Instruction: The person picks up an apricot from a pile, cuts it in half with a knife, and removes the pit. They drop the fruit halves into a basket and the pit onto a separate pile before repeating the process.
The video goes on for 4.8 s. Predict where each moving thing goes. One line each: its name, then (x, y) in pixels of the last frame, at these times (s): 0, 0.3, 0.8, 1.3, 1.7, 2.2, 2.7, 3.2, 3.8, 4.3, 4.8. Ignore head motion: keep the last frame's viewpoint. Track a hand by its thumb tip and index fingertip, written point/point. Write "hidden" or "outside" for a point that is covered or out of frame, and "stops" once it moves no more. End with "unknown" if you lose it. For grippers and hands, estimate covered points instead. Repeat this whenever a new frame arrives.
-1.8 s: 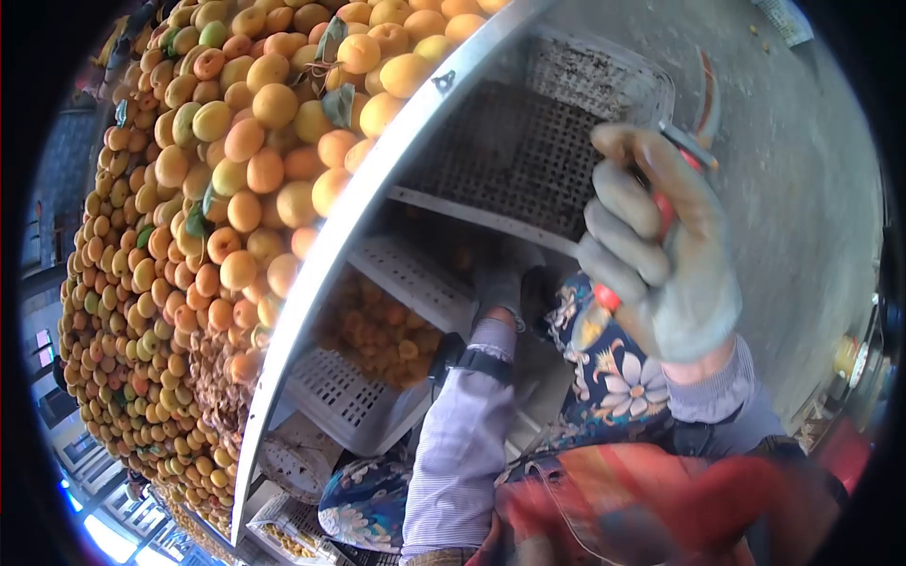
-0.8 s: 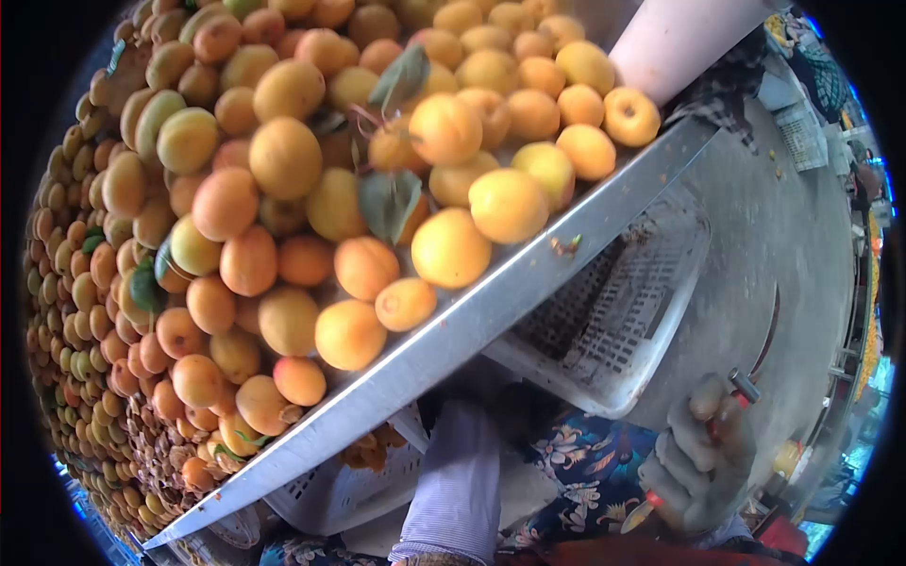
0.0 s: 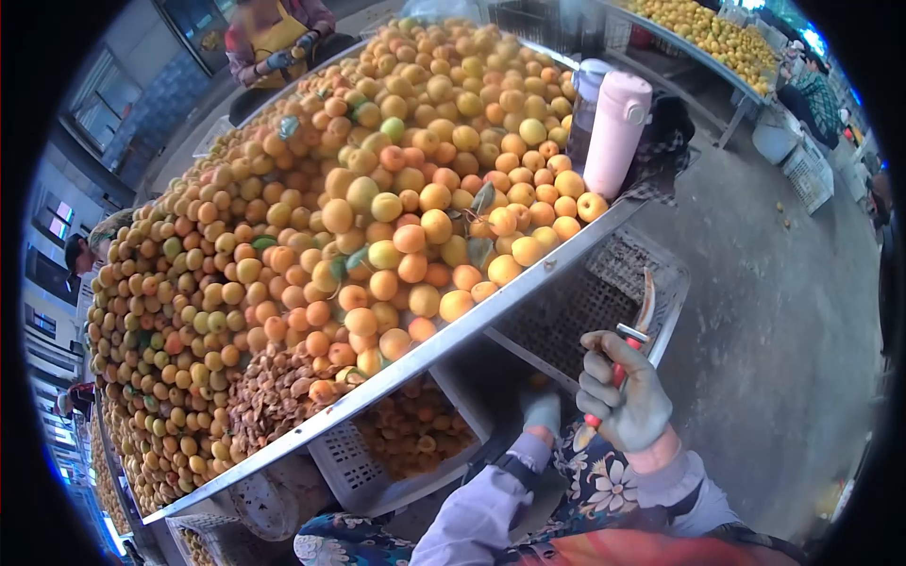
red-handled curved knife: (627, 351) (620, 363) (522, 355) (492, 356) (423, 416) (391, 488) (373, 503) (383, 505) (407, 479) (401, 446) (391, 491)
yellow-orange apricot: (538, 381) (497, 430) hidden hidden hidden hidden hidden hidden hidden hidden hidden
yellow apricot: hidden hidden hidden (306, 268) (323, 394) (340, 466) (336, 495) (349, 507) (357, 507) (353, 474) (322, 487)
left hand: (550, 381)/(542, 381) (506, 421)/(494, 407) (331, 341)/(307, 308) (313, 278)/(295, 254) (321, 416)/(310, 365) (377, 494)/(346, 451) (343, 525)/(334, 461) (363, 536)/(348, 479) (357, 531)/(363, 482) (361, 486)/(347, 459) (328, 508)/(314, 461)
right hand: (613, 337)/(592, 344) (596, 351)/(577, 354) (485, 350)/(472, 357) (453, 366)/(448, 372) (404, 441)/(406, 441) (378, 507)/(383, 502) (356, 528)/(356, 512) (374, 529)/(384, 518) (402, 491)/(393, 480) (392, 450)/(404, 439) (386, 506)/(396, 498)

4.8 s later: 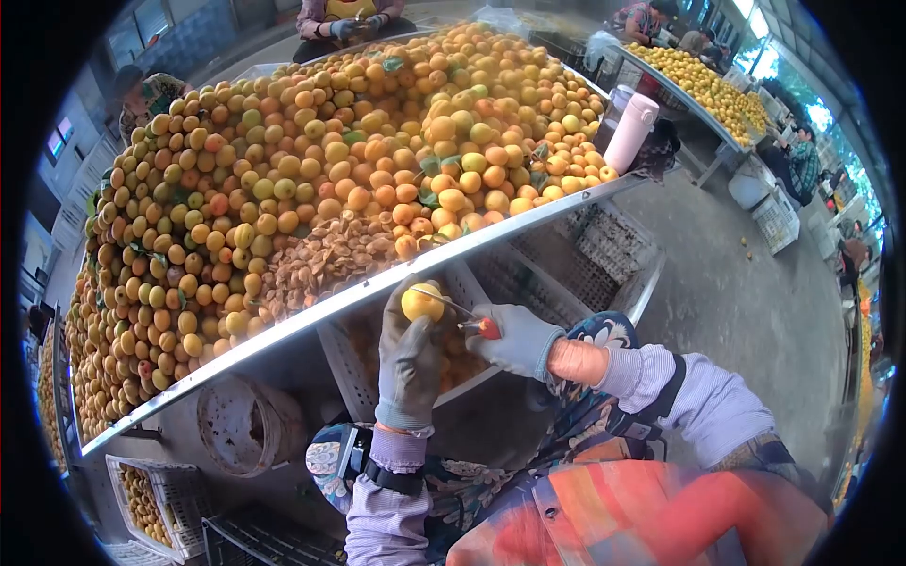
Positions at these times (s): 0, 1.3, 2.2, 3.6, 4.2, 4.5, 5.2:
red-handled curved knife: (477, 324) (463, 328) (461, 334) (457, 338) (447, 344) (445, 343) (467, 340)
yellow apricot: (422, 303) (429, 307) (437, 310) (429, 314) (428, 323) (425, 319) (447, 312)
left hand: (430, 319)/(414, 281) (439, 313)/(429, 295) (441, 310)/(438, 300) (444, 308)/(441, 307) (437, 312)/(436, 315) (439, 309)/(436, 313) (456, 315)/(449, 295)
right hand: (471, 341)/(477, 336) (452, 348)/(449, 344) (446, 350)/(446, 348) (440, 370)/(444, 373) (433, 349)/(436, 342) (432, 357)/(433, 356) (453, 374)/(455, 376)

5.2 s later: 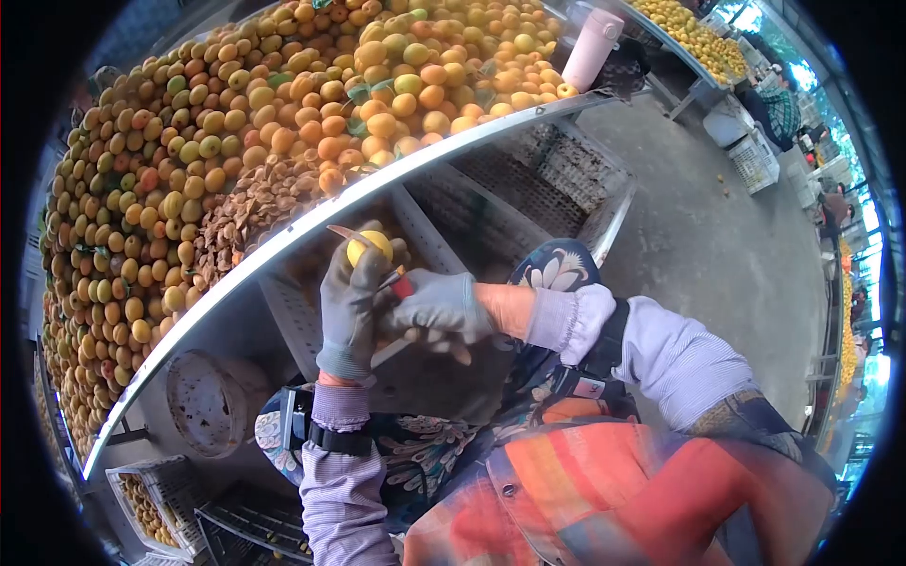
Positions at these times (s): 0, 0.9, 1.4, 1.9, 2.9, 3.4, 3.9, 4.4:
red-handled curved knife: (396, 279) (375, 217) (365, 235) (353, 243) (369, 220) (393, 164) (370, 211) (424, 145)
yellow apricot: (368, 249) (348, 253) (351, 269) (343, 272) (327, 278) (372, 288) (382, 294) (379, 264)
left hand: (375, 250)/(373, 228) (355, 246)/(352, 245) (332, 256)/(363, 255) (329, 250)/(354, 240) (288, 269)/(336, 243) (326, 266)/(383, 265) (341, 255)/(374, 255) (343, 254)/(379, 234)
right hand: (383, 322)/(387, 324) (352, 226)/(354, 246) (350, 239)/(365, 257) (335, 248)/(356, 256) (345, 225)/(359, 238) (351, 158)/(335, 193) (317, 221)/(319, 233) (385, 130)/(363, 161)

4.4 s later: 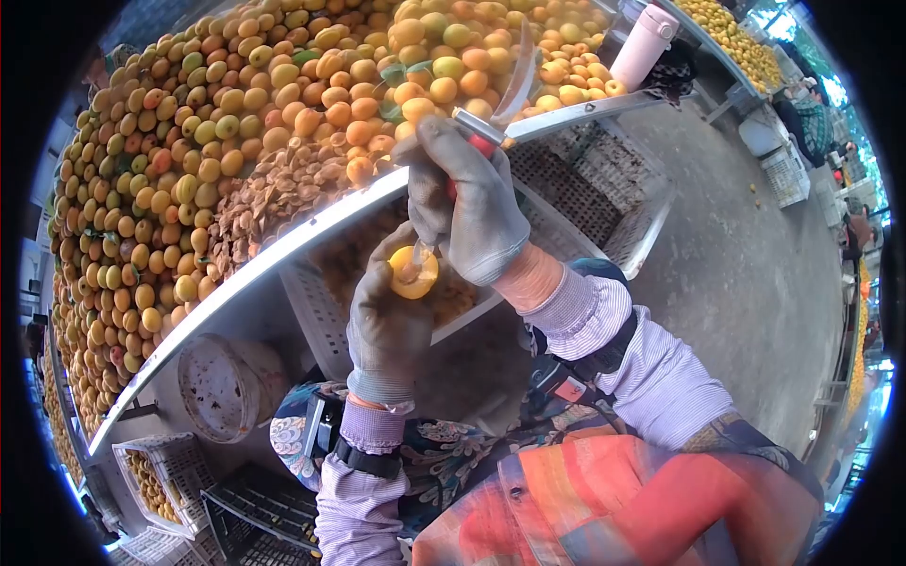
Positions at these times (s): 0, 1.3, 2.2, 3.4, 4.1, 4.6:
red-handled curved knife: (478, 146) (489, 170) (415, 189) (381, 314) (461, 165) (526, 115)
yellow apricot: (413, 272) (408, 287) (424, 305) hidden (431, 276) (333, 191)
left hand: (373, 259)/(413, 236) (372, 264)/(413, 260) (449, 306)/(411, 265) (425, 326)/(455, 313) (455, 295)/(450, 269) (357, 196)/(349, 174)
right hand: (431, 124)/(403, 159) (439, 150)/(421, 177) (365, 204)/(362, 226) (365, 354)/(367, 344) (423, 159)/(412, 176) (499, 93)/(479, 112)

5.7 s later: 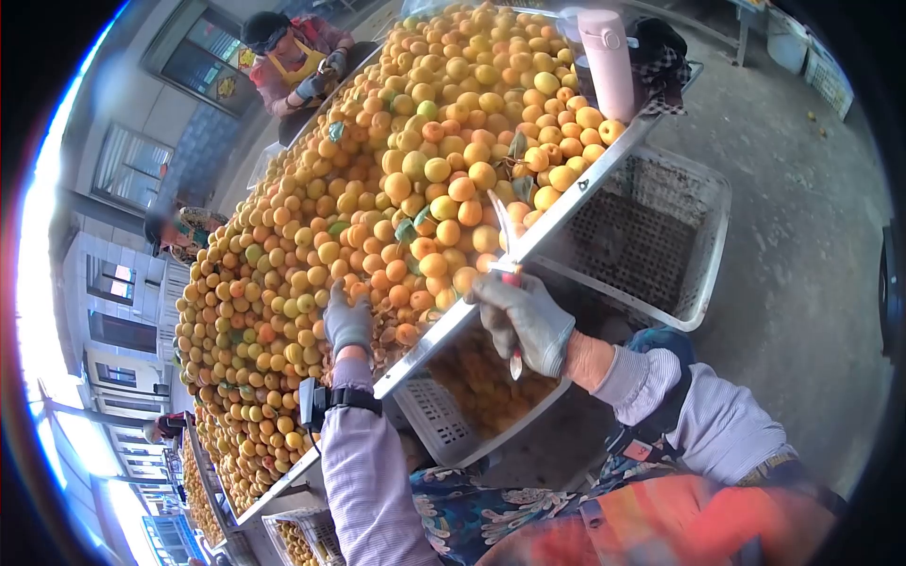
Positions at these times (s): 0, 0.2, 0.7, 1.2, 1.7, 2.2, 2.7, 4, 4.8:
red-handled curved knife: (508, 276) (501, 285) (463, 327) (452, 333) (437, 367) (447, 380) (466, 383) (459, 385) (489, 368)
orange apricot: (357, 291) (354, 287) (397, 341) (419, 383) (413, 390) (425, 390) (442, 393) (418, 378) (433, 377)
left hand: (362, 293)/(342, 283) (366, 288)/(350, 282) (403, 350)/(381, 321) (428, 390)/(414, 367) (418, 399)/(408, 372) (434, 403)/(424, 374) (452, 404)/(443, 376) (424, 389)/(412, 365) (441, 384)/(424, 362)
right hand: (478, 282)/(479, 301) (470, 292)/(470, 311) (441, 348)/(448, 357) (427, 356)/(433, 366) (430, 393)/(427, 383) (450, 400)/(450, 390) (457, 392)/(463, 383) (458, 404)/(465, 398) (479, 383)/(472, 372)

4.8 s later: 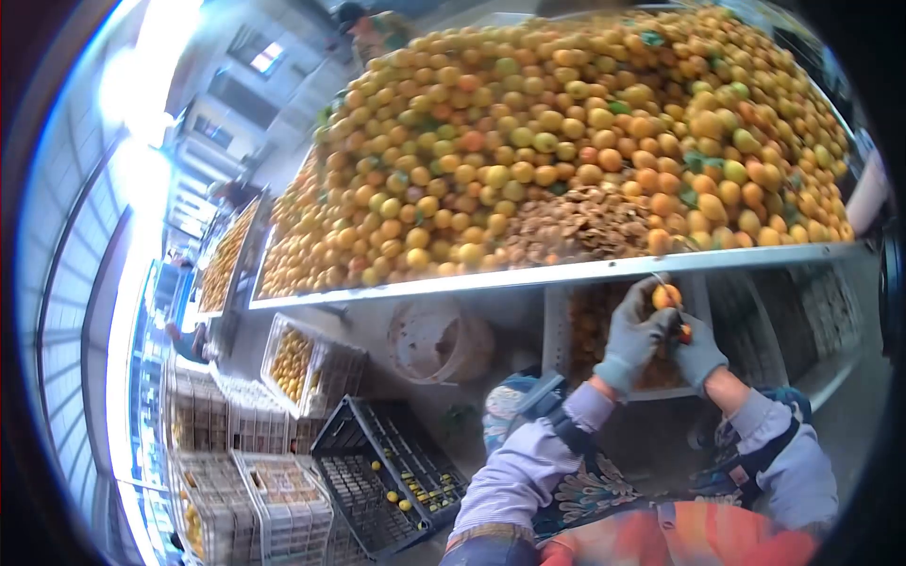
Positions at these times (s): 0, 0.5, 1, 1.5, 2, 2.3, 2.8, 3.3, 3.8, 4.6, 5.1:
red-handled curved knife: (681, 327) (676, 319) (669, 319) (669, 320) (665, 315) (662, 321) (655, 324) (671, 321) (702, 286) (687, 301) (739, 276)
orange apricot: (665, 297) (661, 295) (659, 298) (658, 297) (659, 292) (656, 296) (659, 299) (666, 296) (673, 303) (617, 284) (657, 320)
left hand: (671, 308)/(665, 277) (663, 298)/(659, 279) (664, 300)/(658, 286) (668, 298)/(663, 284) (667, 298)/(660, 281) (655, 294)/(660, 298) (652, 290)/(662, 292) (655, 285)/(667, 288) (669, 306)/(667, 289) (626, 286)/(633, 272) (640, 292)/(667, 305)
right hand: (665, 333)/(661, 319) (653, 324)/(652, 321) (655, 331)/(652, 320) (651, 329)/(649, 318) (655, 323)/(655, 318) (653, 330)/(650, 328) (648, 333)/(646, 331) (652, 348)/(650, 354) (688, 288)/(674, 290) (667, 310)/(660, 306) (715, 272)/(709, 289)

